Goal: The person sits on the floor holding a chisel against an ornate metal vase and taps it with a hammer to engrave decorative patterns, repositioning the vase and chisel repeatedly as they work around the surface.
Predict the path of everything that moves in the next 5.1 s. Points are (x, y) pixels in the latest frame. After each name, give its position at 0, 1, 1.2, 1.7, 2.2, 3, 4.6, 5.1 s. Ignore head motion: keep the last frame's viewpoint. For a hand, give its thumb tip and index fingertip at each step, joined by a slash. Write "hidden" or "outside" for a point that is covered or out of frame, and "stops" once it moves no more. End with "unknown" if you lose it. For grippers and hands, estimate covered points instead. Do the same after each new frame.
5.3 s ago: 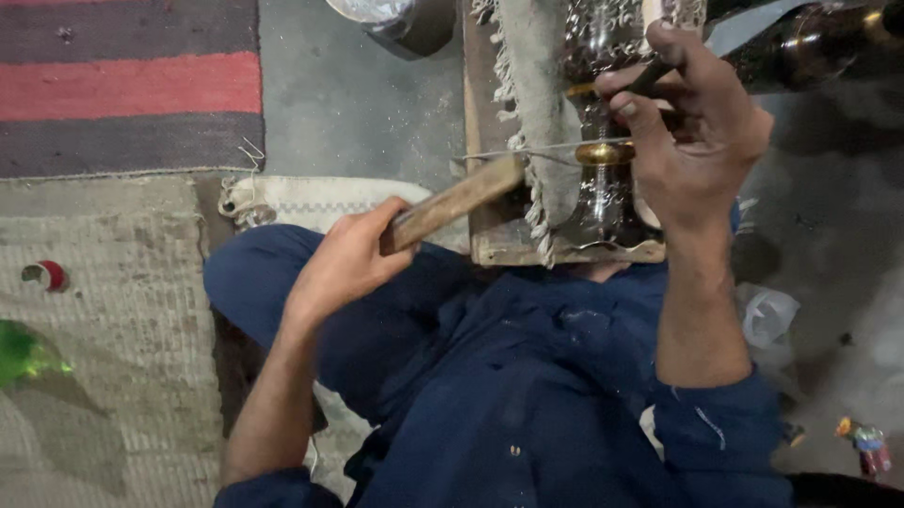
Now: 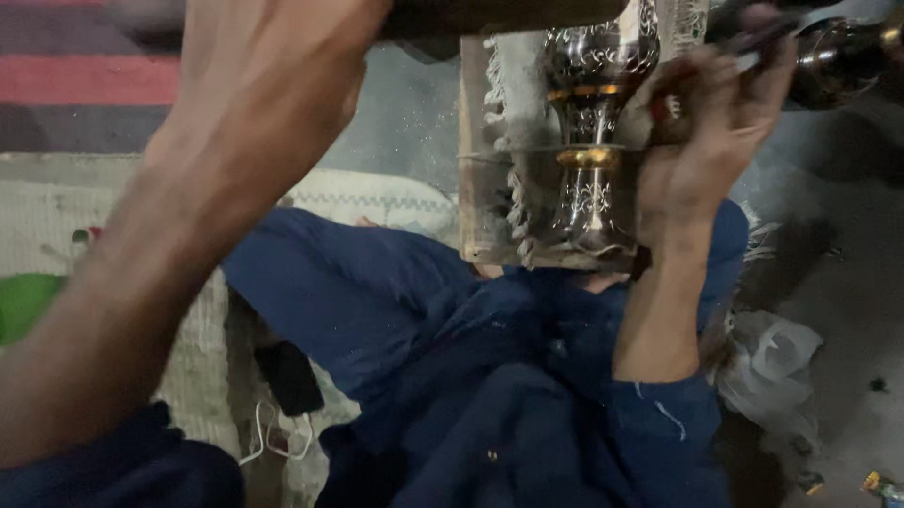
wooden mallet stick: hidden (298, 384) (315, 370) (343, 231) (350, 220) (386, 141) hidden outside
engraved black metal vase: (596, 49) (596, 49) (596, 49) (596, 49) (596, 49) (601, 14) (585, 17) (585, 17)
metal chisel with red tip: (734, 49) (805, 169) (703, 225) (726, 225) (762, 226) (778, 68) outside outside
right hand: (707, 80)/(732, 50) (779, 153)/(777, 169) (688, 222)/(734, 230) (733, 246)/(742, 250) (773, 219)/(775, 208) (777, 63)/(815, 36) (642, 3)/outside outside

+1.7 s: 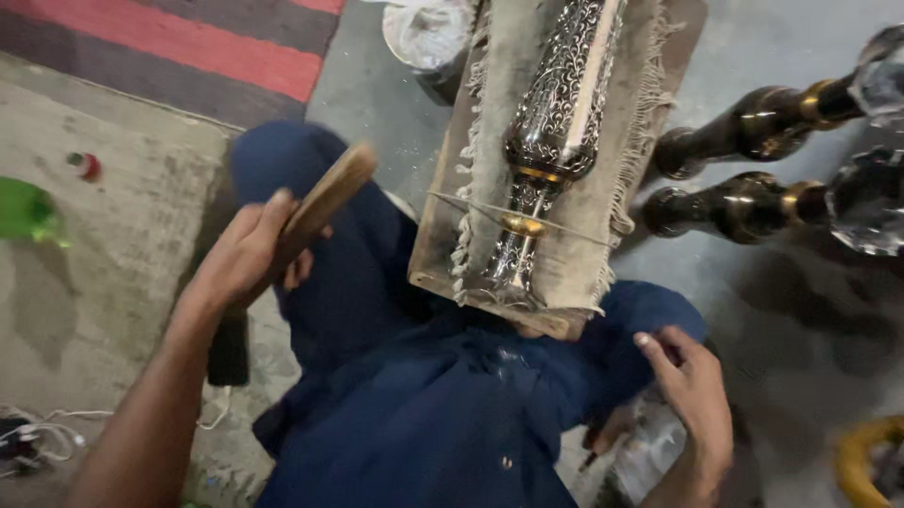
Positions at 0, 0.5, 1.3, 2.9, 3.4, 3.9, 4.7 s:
wooden mallet stick: (304, 226) (315, 218) (361, 163) hidden (452, 3) outside outside
engraved black metal vase: (562, 113) (562, 113) (560, 119) (539, 123) stops
metal chisel with red tip: (636, 317) (649, 323) (675, 201) (589, 117) (586, 115) (587, 113) (594, 108)
left hand: (283, 194)/(324, 237) (299, 208)/(305, 227) (461, 278)/(487, 242) unknown
right hand: (641, 337)/(649, 342) (657, 319)/(662, 311) (672, 197)/(706, 185) (575, 123)/(609, 104) (569, 116)/(604, 97) (570, 118)/(597, 96) (578, 115)/(611, 92)

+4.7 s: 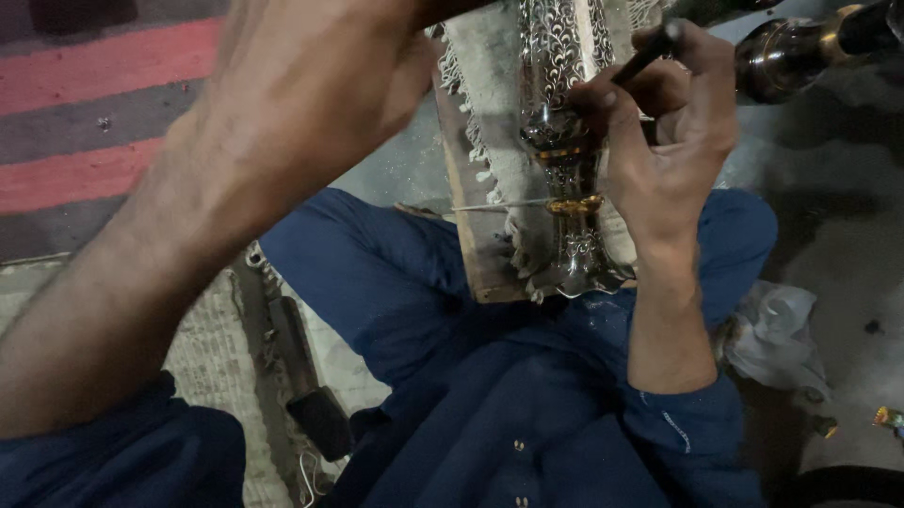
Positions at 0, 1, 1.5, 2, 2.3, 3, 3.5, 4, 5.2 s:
wooden mallet stick: (452, 7) (430, 107) (415, 121) (443, 107) (435, 99) (416, 103) (406, 141) (429, 138) (397, 127)
metal chisel with red tip: (633, 66) (609, 85) (606, 91) (597, 102) (604, 95) (602, 65) (582, 64) (584, 73) (577, 76)
left hand: (381, 28)/(411, 12) (393, 136)/(416, 80) (369, 145)/(398, 115) (370, 140)/(390, 116) (378, 125)/(378, 103) (363, 132)/(386, 87) (450, 167)/(405, 113) (416, 178)/(395, 116) (395, 164)/(394, 106)
right hand: (612, 80)/(650, 43) (582, 114)/(607, 73) (580, 120)/(606, 71) (588, 118)/(606, 79) (588, 111)/(601, 70) (595, 83)/(615, 20) (591, 89)/(595, 69) (589, 105)/(587, 90) (597, 93)/(575, 56)

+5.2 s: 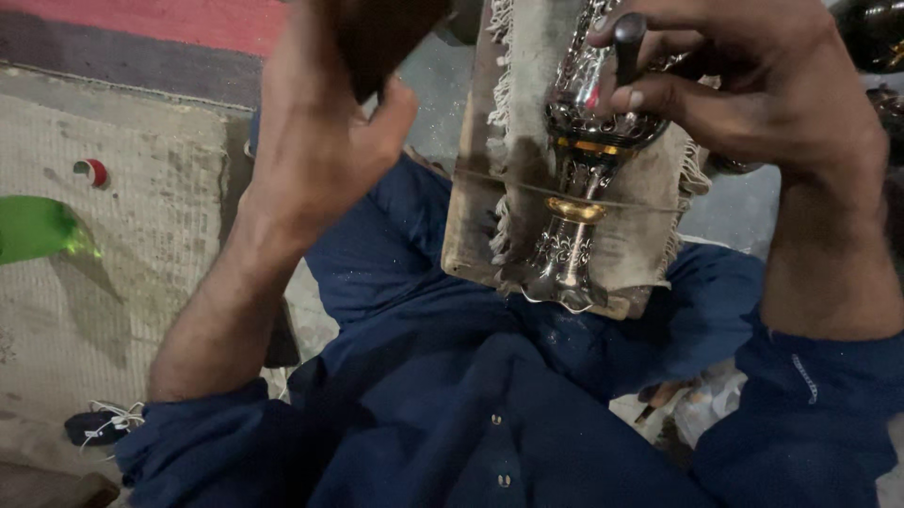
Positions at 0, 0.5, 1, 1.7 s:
wooden mallet stick: (388, 35) (386, 26) (400, 67) (393, 154)
engraved black metal vase: (596, 87) (596, 87) (596, 87) (616, 69)
metal chisel with red tip: (626, 59) (629, 38) (747, 51) (777, 185)
left hand: (386, 85)/(393, 7) (400, 80)/outside (377, 137)/(378, 53) (607, 310)/(618, 303)
right hand: (641, 88)/(632, 33) (626, 88)/(624, 9) (718, 35)/(724, 22) (771, 187)/(774, 174)

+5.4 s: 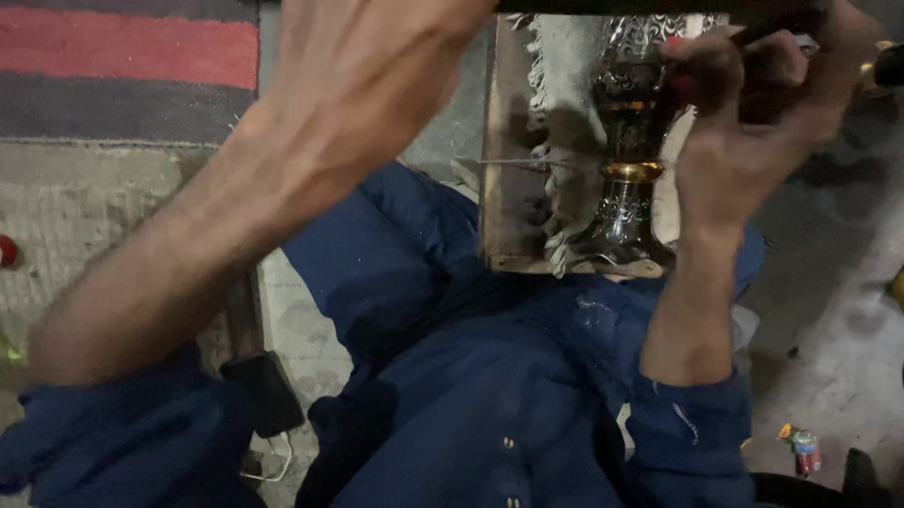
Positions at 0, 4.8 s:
metal chisel with red tip: (742, 35) (815, 40)
left hand: (428, 21)/(475, 4) outside
right hand: (717, 46)/(778, 7) (763, 52)/(860, 18)

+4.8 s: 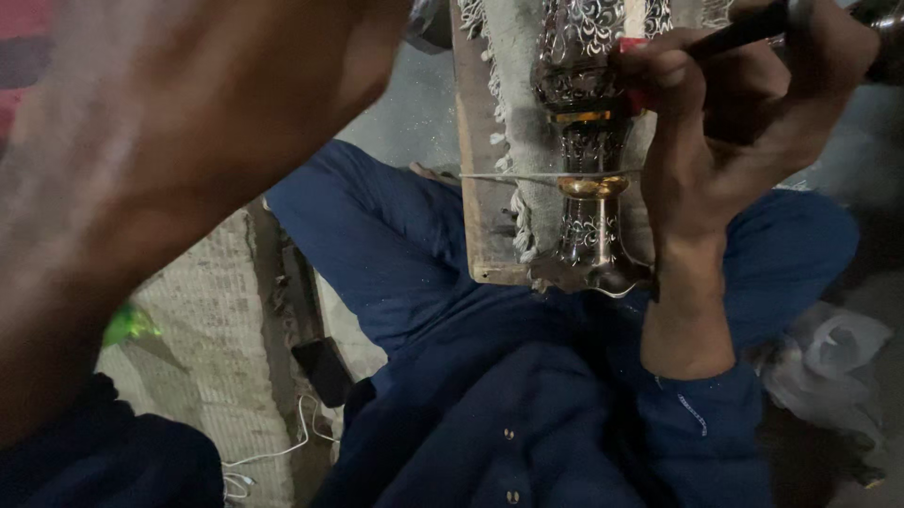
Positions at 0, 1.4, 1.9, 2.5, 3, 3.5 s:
wooden mallet stick: hidden hidden hidden (388, 4) (421, 172) (386, 192)
engraved black metal vase: (586, 59) (586, 59) (586, 59) (586, 59) (586, 59) (599, 23)
metal chisel with red tip: (720, 40) (706, 47) (734, 36) (763, 47) (636, 34) (889, 6)
left hand: (397, 39)/(380, 15) (391, 46)/(352, 42) unknown
right hand: (668, 58)/(762, 9) (665, 67)/(748, 8) (682, 57)/(757, 6) (793, 37)/outside (574, 89)/(619, 34) (880, 16)/outside

